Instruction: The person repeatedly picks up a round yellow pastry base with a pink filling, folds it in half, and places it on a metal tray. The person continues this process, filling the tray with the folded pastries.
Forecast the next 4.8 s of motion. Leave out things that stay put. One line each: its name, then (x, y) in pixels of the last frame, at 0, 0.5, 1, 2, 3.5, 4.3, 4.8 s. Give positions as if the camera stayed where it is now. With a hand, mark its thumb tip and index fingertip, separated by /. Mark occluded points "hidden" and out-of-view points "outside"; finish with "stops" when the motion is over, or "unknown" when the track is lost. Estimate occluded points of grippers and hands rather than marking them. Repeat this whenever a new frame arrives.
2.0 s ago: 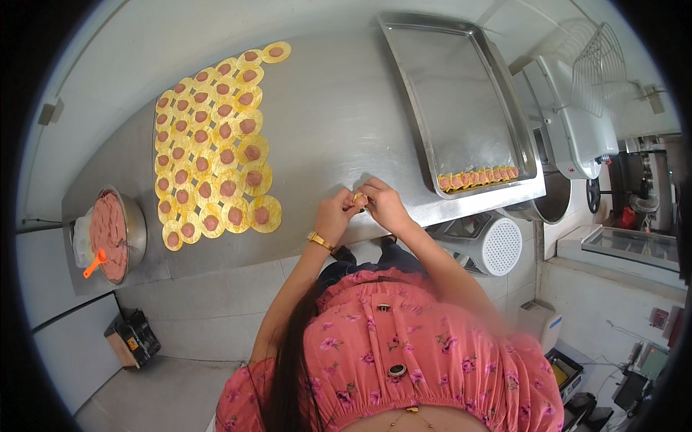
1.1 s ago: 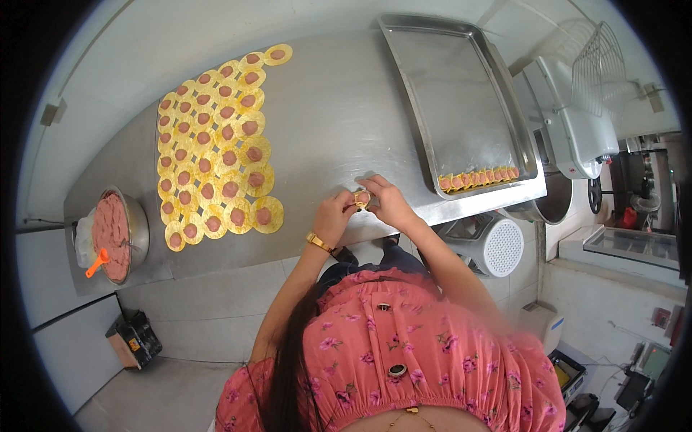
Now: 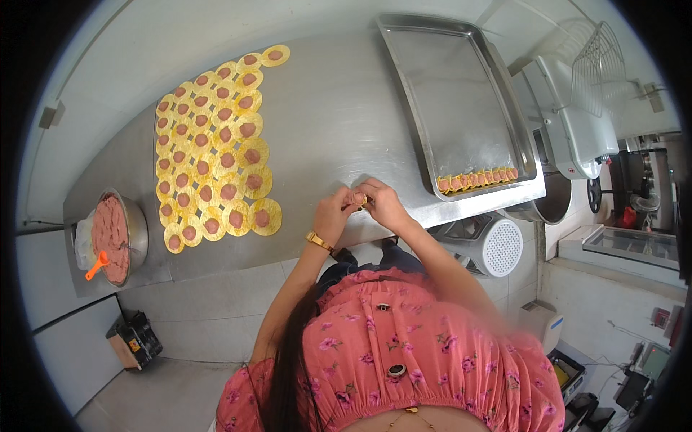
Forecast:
yellow pastry wrapper with pink filling: (360, 200) (349, 204) (510, 160) (502, 174) (518, 173) stops
yellow pastry wrapper with pink filling: (275, 55) (275, 55) (275, 55) (275, 55) (275, 55) (289, 67) (360, 130)
left hand: (357, 206)/(350, 197) (346, 209)/(344, 196) (349, 209)/(349, 199) (399, 199)/(396, 189) (262, 73)/(256, 81) (275, 81)/(271, 89) (338, 149)/(333, 152)
right hand: (362, 204)/(358, 192) (356, 207)/(347, 196) (512, 166)/(514, 154) (511, 173)/(502, 168) (523, 223)/(516, 195) (465, 224)/(467, 191) (483, 213)/(485, 185)

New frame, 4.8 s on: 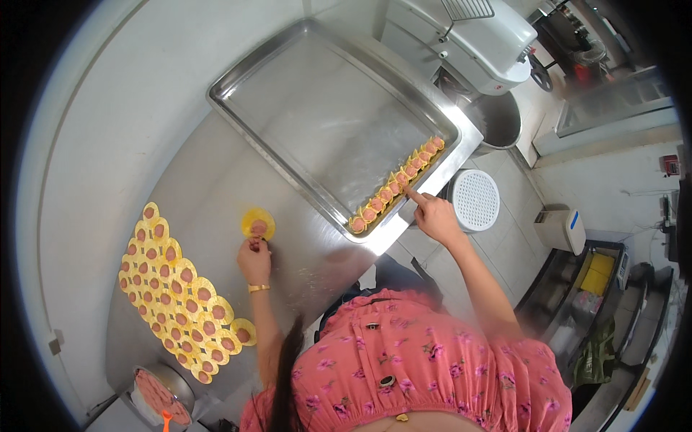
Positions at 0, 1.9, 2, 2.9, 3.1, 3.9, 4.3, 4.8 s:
yellow pastry wrapper with pink filling: (257, 226) (297, 277) (297, 277) (296, 272) (291, 273) (310, 273) stops
left hand: (260, 239)/(259, 242) (300, 280)/(290, 274) (301, 280)/(291, 274) (298, 268)/(294, 268) (299, 268)/(294, 269) (314, 271)/(309, 271) (321, 267)/(311, 260) (324, 266)/(313, 259)
right hand: (421, 211)/(406, 184) (307, 248)/(305, 242) (308, 248)/(306, 243) (311, 253)/(306, 250) (313, 259)/(305, 253) (329, 257)/(315, 253) stops

